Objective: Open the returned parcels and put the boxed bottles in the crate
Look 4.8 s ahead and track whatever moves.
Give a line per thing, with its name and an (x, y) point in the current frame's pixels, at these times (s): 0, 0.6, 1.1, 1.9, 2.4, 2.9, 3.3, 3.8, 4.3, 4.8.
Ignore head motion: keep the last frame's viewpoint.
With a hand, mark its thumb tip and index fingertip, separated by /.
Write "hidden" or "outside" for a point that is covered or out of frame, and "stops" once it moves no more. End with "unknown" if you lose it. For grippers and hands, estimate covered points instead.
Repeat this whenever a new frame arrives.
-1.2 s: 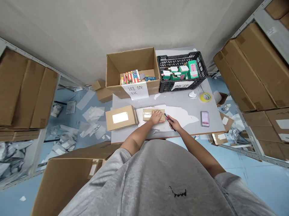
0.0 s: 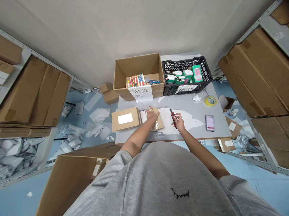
red and black utility knife: (173, 118) (177, 116) (176, 117) (179, 116) (168, 115) (168, 116) (166, 120) (165, 121) (164, 119) (165, 122)
right hand: (174, 116)/(175, 116) (179, 111)/(178, 115) (177, 113)/(177, 115) (178, 113)/(179, 110) (162, 118)/(169, 112) (166, 118)/(168, 115) (166, 120)/(166, 116) stops

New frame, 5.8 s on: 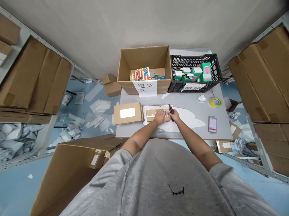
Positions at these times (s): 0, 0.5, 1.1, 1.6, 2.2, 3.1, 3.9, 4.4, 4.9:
red and black utility knife: (171, 111) (175, 119) (174, 120) (176, 123) (177, 123) (178, 116) (167, 124) stops
left hand: (169, 121)/(165, 115) (169, 121)/(166, 115) (169, 122)/(166, 117) (169, 122)/(166, 117) (168, 117)/(167, 117) (156, 120)/(154, 114) (153, 119)/(153, 117) (150, 111)/(150, 111) (151, 107)/(149, 106)
right hand: (168, 111)/(170, 110) (173, 119)/(172, 115) (172, 120)/(172, 116) (173, 122)/(172, 118) (172, 120)/(172, 117) (178, 117)/(179, 114) (164, 117)/(162, 116) (162, 121)/(162, 111) (167, 118)/(167, 111)

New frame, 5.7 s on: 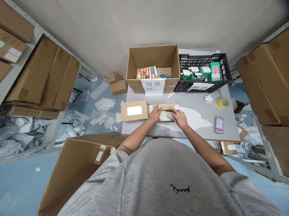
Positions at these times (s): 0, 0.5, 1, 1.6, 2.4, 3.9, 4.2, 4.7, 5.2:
left hand: (160, 120)/(162, 108) (158, 118)/(159, 108) (156, 115)/(154, 107) (164, 124)/(154, 110) (164, 121)/(158, 112) (164, 121)/(165, 107) (163, 121)/(165, 106) (163, 121)/(168, 108) (173, 117)/(175, 116)
right hand: (172, 119)/(170, 112) (172, 119)/(176, 111) (181, 115)/(181, 112) (172, 126)/(180, 112) (176, 120)/(179, 117) (173, 124)/(178, 111) (174, 122)/(179, 108) (176, 122)/(177, 107) (175, 120)/(176, 107)

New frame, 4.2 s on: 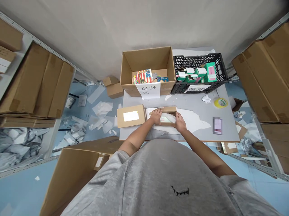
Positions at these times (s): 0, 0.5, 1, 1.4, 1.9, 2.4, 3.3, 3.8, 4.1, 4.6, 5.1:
small brown cardboard parcel: (167, 117) (168, 118) (165, 117) (165, 116) (165, 117) (165, 117) (167, 123) stops
green bottle box: hidden hidden hidden (172, 119) (171, 118) (171, 117) (163, 110) (170, 112) (171, 112) (167, 107) (168, 105)
left hand: (161, 125)/(163, 109) (161, 125)/(165, 111) (171, 121)/(173, 120) (169, 118)/(169, 116) (169, 119)/(170, 118) (169, 122)/(170, 116) (154, 110)/(153, 108) (166, 121)/(162, 111) (168, 121)/(164, 113) (172, 120)/(165, 113) (171, 120)/(166, 110)
right hand: (173, 125)/(177, 111) (174, 125)/(175, 110) (173, 124)/(173, 110) (174, 124)/(174, 110) (174, 125)/(173, 110) (174, 125)/(174, 110) (170, 119)/(173, 105) (177, 111)/(179, 102) (176, 110)/(180, 101) (166, 119)/(168, 104) (166, 115)/(172, 110)

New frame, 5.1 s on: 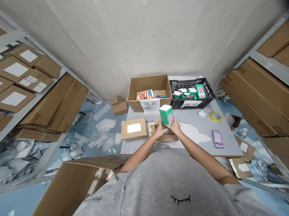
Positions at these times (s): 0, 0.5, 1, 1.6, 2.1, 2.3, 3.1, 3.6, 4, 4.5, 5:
green bottle box: (167, 116) (168, 118) (170, 119) (171, 121) (173, 121) (173, 123) (172, 119) (174, 117) stops
pink bottle: hidden hidden hidden hidden (164, 118) (164, 120) (161, 112) (148, 110) (159, 119) (158, 117) (158, 116)
left hand: (170, 129)/(165, 120) (165, 115)/(164, 110) (161, 113)/(161, 108) (164, 117)/(165, 120) (167, 120)/(166, 117) (166, 126)/(166, 121) (160, 110)/(156, 106) (136, 104)/(140, 102) (153, 110)/(157, 111) (155, 111)/(159, 113) (155, 112)/(160, 113)
right hand: (165, 124)/(170, 120) (170, 126)/(171, 117) (172, 128)/(173, 120) (173, 129)/(174, 120) (174, 128)/(174, 119) (176, 129)/(174, 120) (172, 126)/(174, 119) (174, 124)/(178, 120) (172, 121)/(179, 118) stops

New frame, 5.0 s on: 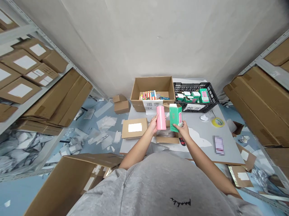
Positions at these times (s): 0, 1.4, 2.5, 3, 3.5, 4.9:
pink bottle: (161, 118) (162, 118) (163, 117) (162, 119) (157, 104) (168, 109)
left hand: (158, 113)/(163, 115) (165, 118)/(162, 117) (164, 116)/(163, 116) (162, 116)/(164, 117) (157, 101)/(153, 100) (170, 109)/(165, 102)

